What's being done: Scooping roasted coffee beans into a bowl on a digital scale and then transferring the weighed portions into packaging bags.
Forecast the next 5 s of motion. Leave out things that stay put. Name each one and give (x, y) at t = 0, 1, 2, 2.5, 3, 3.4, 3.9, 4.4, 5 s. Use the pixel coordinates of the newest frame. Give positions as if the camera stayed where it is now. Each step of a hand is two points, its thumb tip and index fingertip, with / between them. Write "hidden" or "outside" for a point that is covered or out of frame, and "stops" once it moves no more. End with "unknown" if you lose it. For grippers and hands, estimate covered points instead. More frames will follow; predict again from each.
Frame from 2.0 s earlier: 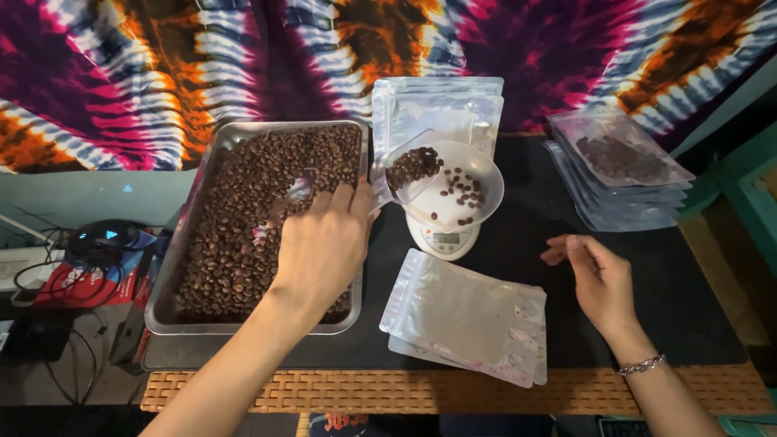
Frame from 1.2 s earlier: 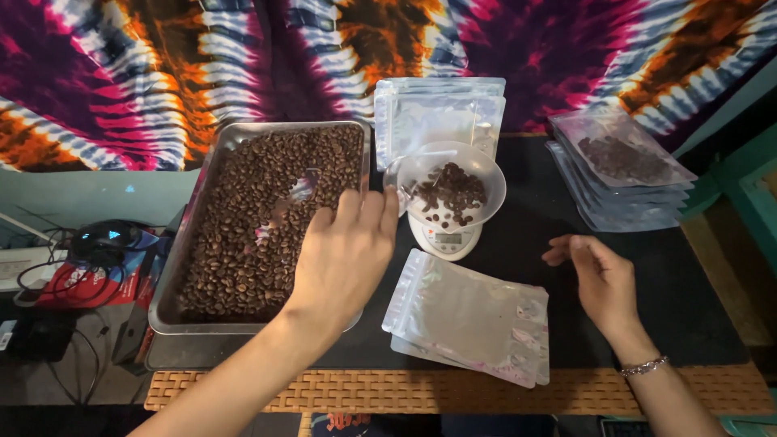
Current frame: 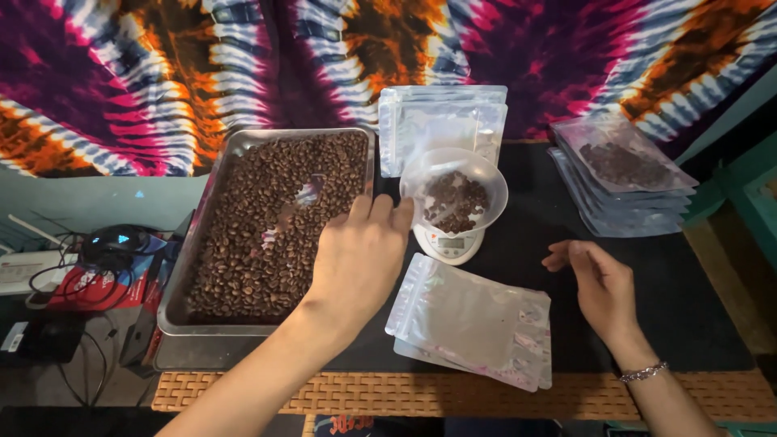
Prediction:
clear plastic scoop: (422, 198) (290, 173) (316, 201) (307, 217) (372, 178) (421, 186) (409, 179) (378, 158) (285, 194)
left hand: (384, 226)/(400, 203) (280, 206)/(252, 171) (302, 245)/(294, 206) (288, 257)/(271, 232) (344, 222)/(337, 190) (373, 221)/(399, 187) (377, 211)/(397, 186) (331, 183)/(344, 171) (270, 236)/(252, 212)

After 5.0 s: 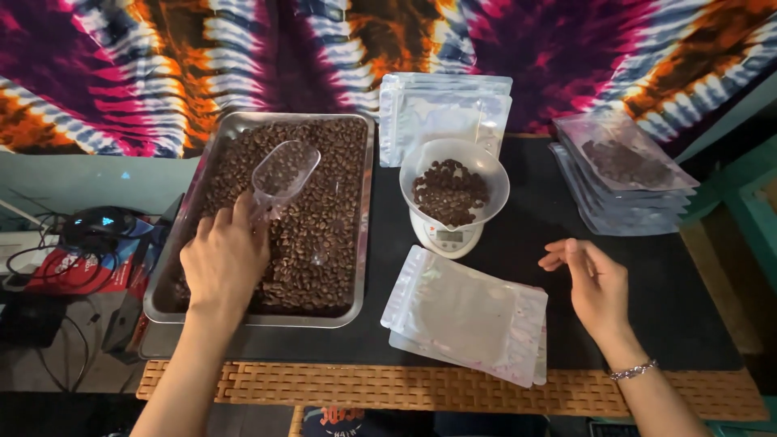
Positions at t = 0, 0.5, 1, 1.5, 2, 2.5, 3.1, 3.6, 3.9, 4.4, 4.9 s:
silver zip pouch: (464, 311) (464, 311) (464, 311) (444, 331) (442, 301) (448, 321) (435, 313) (437, 326) (432, 335) (435, 337) (438, 338)
left hand: (264, 224)/(246, 198) (313, 233)/(308, 224) (407, 278)/(401, 269) (456, 251)/(461, 241) (453, 263)/(438, 272) (472, 274)/(466, 271) (478, 266)/(463, 262) (487, 280)/(469, 272) (496, 286)/(477, 273) (489, 291)/(469, 276) (489, 298)/(480, 264)
right hand: (570, 241)/(547, 250) (534, 258)/(529, 253) (507, 304)/(507, 273) (478, 272)/(471, 241) (490, 258)/(489, 236) (486, 256)/(490, 243) (484, 262)/(485, 246) (493, 271)/(484, 270) (490, 278)/(477, 274) (483, 289)/(475, 279) (492, 300)/(471, 265)

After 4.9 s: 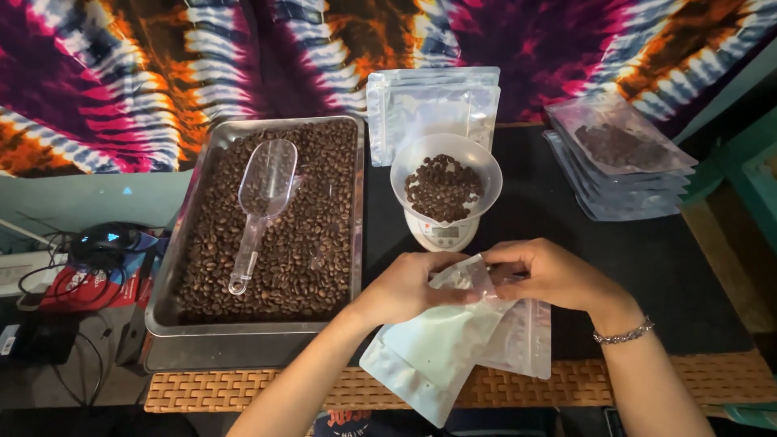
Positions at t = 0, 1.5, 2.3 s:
translucent plastic weighing bowl: (446, 180) (442, 180) (466, 168)
silver zip pouch: (437, 339) (441, 325) (444, 317)
left hand: (484, 296)/(475, 262) (421, 246)/(492, 250) (424, 237)/(492, 242)
right hand: (490, 297)/(468, 262) (473, 187)/(467, 179) (520, 182)/(508, 158)

